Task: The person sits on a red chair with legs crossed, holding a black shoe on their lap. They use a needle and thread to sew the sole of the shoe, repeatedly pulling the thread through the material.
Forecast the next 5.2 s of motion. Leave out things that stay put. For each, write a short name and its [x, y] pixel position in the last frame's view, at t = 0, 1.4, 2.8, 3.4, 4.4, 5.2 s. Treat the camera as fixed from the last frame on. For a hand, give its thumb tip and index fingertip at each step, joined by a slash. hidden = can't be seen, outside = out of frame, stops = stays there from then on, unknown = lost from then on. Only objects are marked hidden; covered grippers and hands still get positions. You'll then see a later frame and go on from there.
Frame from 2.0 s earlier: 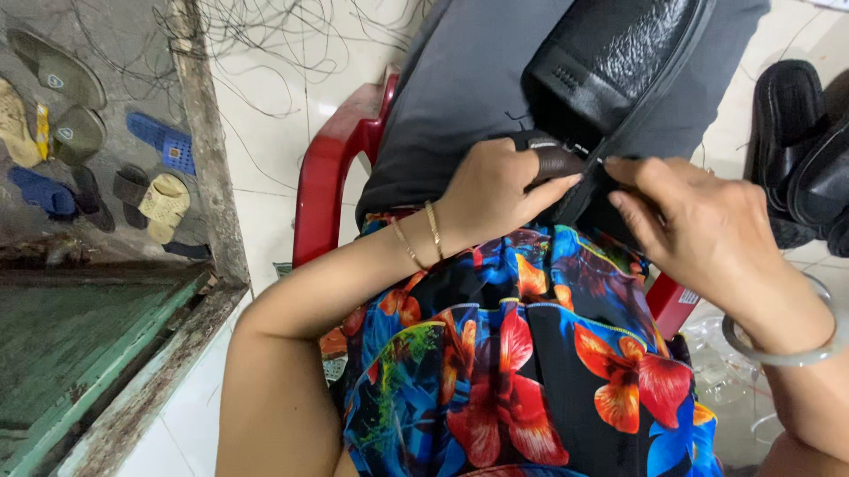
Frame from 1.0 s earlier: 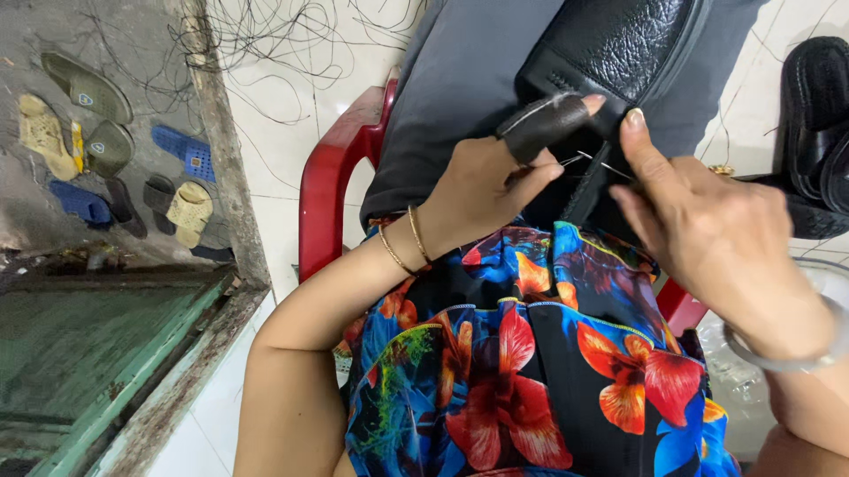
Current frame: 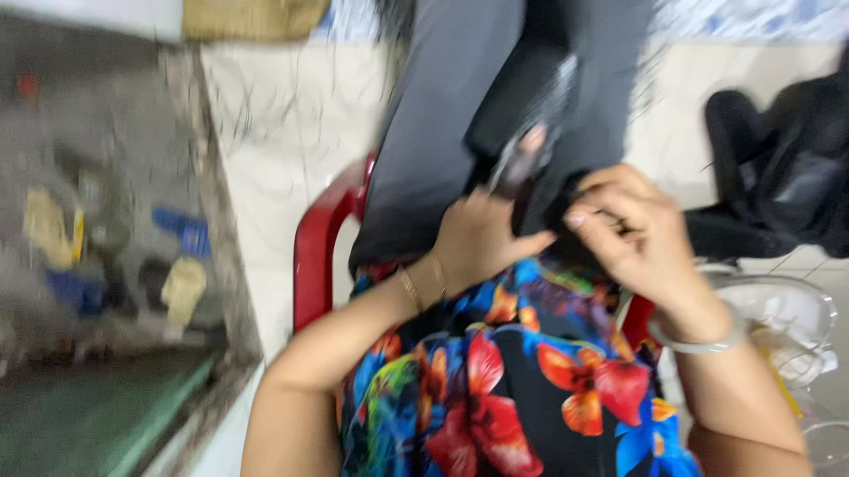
black leather slide sandal: [541, 133] [510, 129] [474, 120] [464, 145] [473, 130] [473, 140]
sewing awl with brass-coloured handle: [604, 220] [548, 183] [508, 133] [508, 190] [510, 197] [512, 200]
left hand: [550, 241]/[524, 190] [475, 216]/[456, 200] [465, 214]/[444, 187] [389, 189]/[344, 157] [478, 274]/[448, 205] [448, 228]/[441, 193]
right hand: [570, 213]/[570, 215] [513, 184]/[524, 203] [500, 135]/[498, 125] [523, 203]/[496, 177] [516, 206]/[488, 184] [523, 205]/[493, 184]

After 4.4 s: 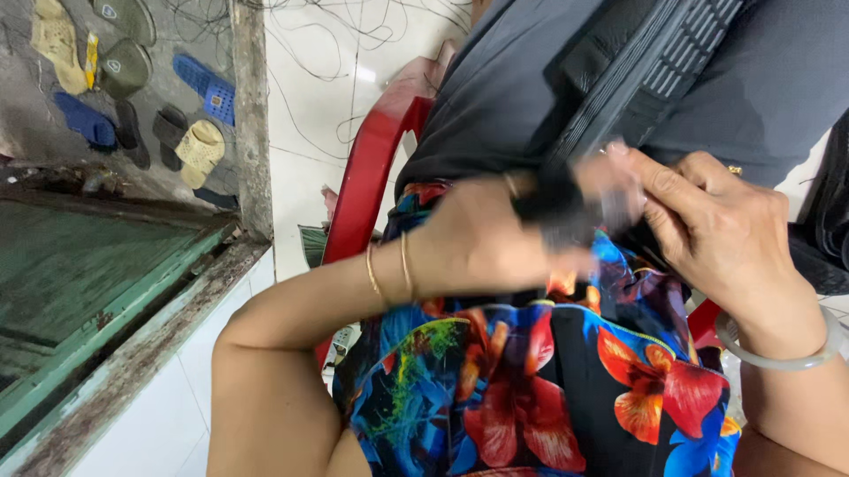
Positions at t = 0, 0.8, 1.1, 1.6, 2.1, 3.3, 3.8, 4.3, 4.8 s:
black leather slide sandal: [634, 77] [637, 92] [639, 91] [651, 77] [649, 58] [651, 72] [651, 73] [641, 68] [649, 78]
sewing awl with brass-coloured handle: [643, 179] [646, 183] [646, 181] [661, 184] [651, 173] [653, 179] [654, 184] [640, 176] [644, 179]
left hand: [591, 267]/[578, 170] [565, 197]/[566, 151] [566, 197]/[565, 154] [582, 216]/[562, 172] [583, 214]/[536, 199] [596, 238]/[531, 220] [593, 230]/[586, 157] [587, 220]/[568, 177] [577, 180]/[589, 168]
right hand: [644, 191]/[623, 154] [655, 193]/[630, 156] [651, 191]/[626, 154] [653, 193]/[661, 135] [632, 180]/[656, 124] [633, 189]/[669, 135] [638, 188]/[672, 132] [620, 180]/[663, 110] [621, 184]/[673, 113]

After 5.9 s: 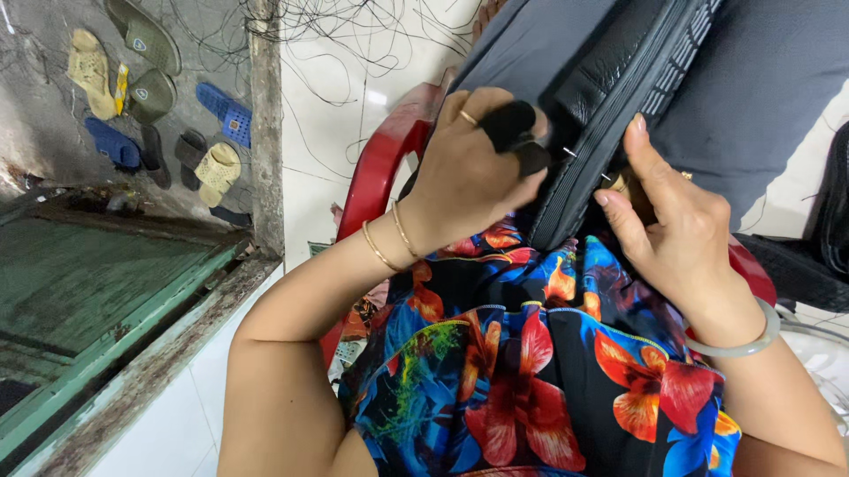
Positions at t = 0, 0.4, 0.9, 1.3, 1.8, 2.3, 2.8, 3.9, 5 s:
black leather slide sandal: [621, 95] [622, 96] [623, 93] [619, 93] [628, 99] [647, 83] [668, 67] [696, 74] [637, 82]
sewing awl with brass-coloured handle: [626, 188] [627, 186] [622, 184] [617, 181] [653, 191] [686, 218] [681, 192] [686, 192] [694, 191]
black sewing thread: hidden hidden [552, 136] [559, 143] [568, 152] hidden hidden hidden [627, 175]
left hand: [546, 163]/[533, 159] [572, 163]/[574, 155] [549, 153]/[536, 152] [532, 159]/[528, 176] [592, 188]/[577, 119] [610, 213]/[578, 127] [646, 227]/[609, 150] [637, 212]/[595, 112] [588, 199]/[544, 174]
right hand: [606, 188]/[638, 129] [604, 186]/[637, 129] [601, 184]/[633, 126] [597, 185]/[632, 120] [642, 195]/[633, 126] [703, 251]/[672, 205] [642, 180]/[639, 165] [653, 195]/[665, 207] [682, 198]/[686, 151]

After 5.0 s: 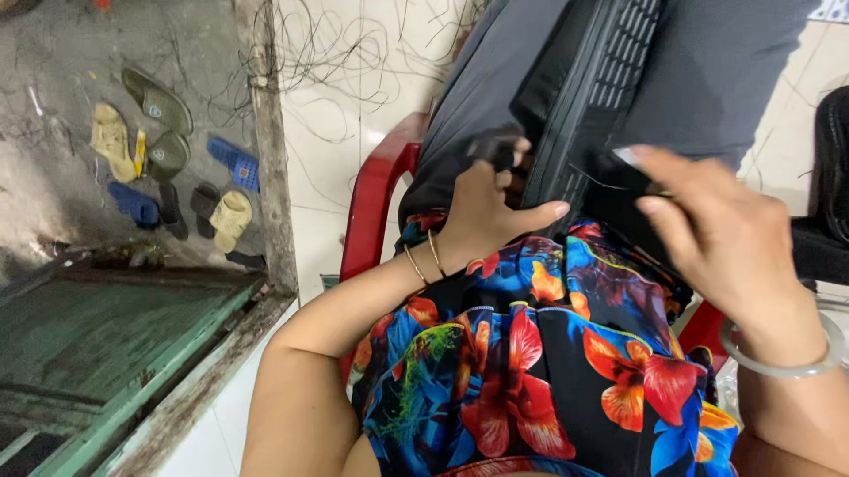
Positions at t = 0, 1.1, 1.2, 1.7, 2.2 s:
sewing awl with brass-coloured handle: [659, 189] [639, 192] [635, 193] [617, 187] [607, 187]
left hand: [563, 208]/[523, 190] [580, 222]/[525, 213] [577, 220]/[524, 212] [572, 222]/[536, 206] [504, 236]/[521, 225]
right hand: [650, 197]/[645, 155] [607, 196]/[606, 181] [600, 193]/[606, 182] [589, 190]/[609, 185] [594, 191]/[611, 133]

